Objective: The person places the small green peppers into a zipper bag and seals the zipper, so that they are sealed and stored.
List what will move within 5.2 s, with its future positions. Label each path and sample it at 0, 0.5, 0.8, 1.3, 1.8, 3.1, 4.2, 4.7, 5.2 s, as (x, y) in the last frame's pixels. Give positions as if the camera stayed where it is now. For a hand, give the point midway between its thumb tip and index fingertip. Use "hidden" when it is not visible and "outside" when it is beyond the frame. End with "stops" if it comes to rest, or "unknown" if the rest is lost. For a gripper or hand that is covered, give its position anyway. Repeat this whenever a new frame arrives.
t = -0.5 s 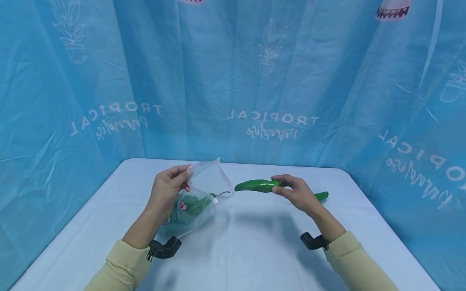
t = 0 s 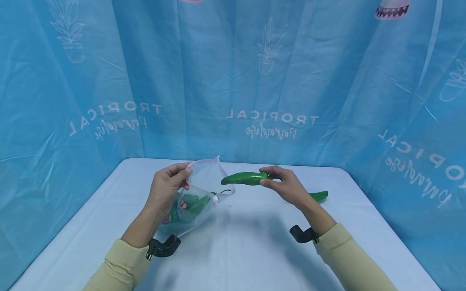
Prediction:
small green pepper: (245, 179) (228, 177) (222, 178) (216, 180) (208, 183) hidden hidden hidden hidden
right hand: (253, 176) (237, 173) (230, 173) (220, 175) (212, 177) (235, 172) (286, 183) (302, 185) (309, 189)

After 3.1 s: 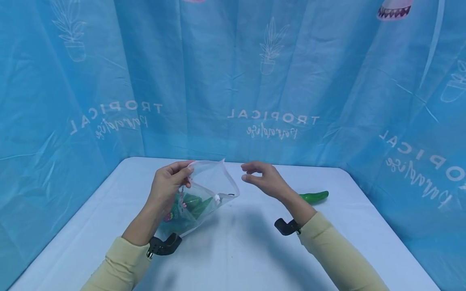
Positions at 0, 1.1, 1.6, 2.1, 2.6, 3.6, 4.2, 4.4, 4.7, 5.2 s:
small green pepper: (313, 197) (313, 197) (313, 197) (312, 198) (310, 199) (309, 199) (302, 195) (298, 194) (291, 191) (281, 189)
right hand: (236, 172) (287, 182) (303, 185) (309, 189) (310, 195) (311, 200) (301, 195) (297, 193) (291, 190) (282, 188)

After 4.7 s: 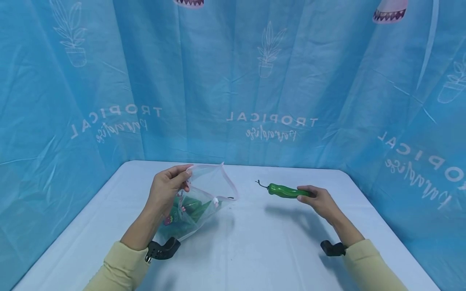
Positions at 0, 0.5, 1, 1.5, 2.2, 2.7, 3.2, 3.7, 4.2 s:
small green pepper: (288, 192) (279, 189) (268, 188) (253, 186) (236, 187) (225, 188) (218, 190) (212, 191) (195, 203)
right hand: (291, 192) (281, 189) (271, 187) (256, 185) (241, 185) (229, 185) (222, 186) (214, 186) (211, 186)

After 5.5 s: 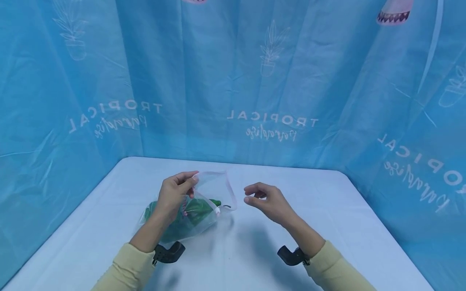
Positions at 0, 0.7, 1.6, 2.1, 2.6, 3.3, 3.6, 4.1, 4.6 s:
left hand: (193, 176) (202, 182) (213, 194) (212, 214) (213, 239) (217, 263) (219, 262) (221, 258) (223, 254)
right hand: (239, 195) (239, 209) (240, 220) (237, 229) (231, 243) (225, 250) (223, 250) stops

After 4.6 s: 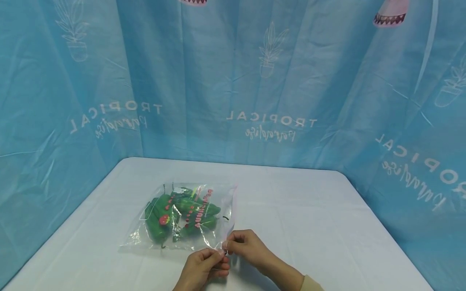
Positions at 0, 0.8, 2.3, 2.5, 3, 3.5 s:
right hand: (219, 246) (220, 243) (221, 222) (223, 212) (224, 196) (226, 185)

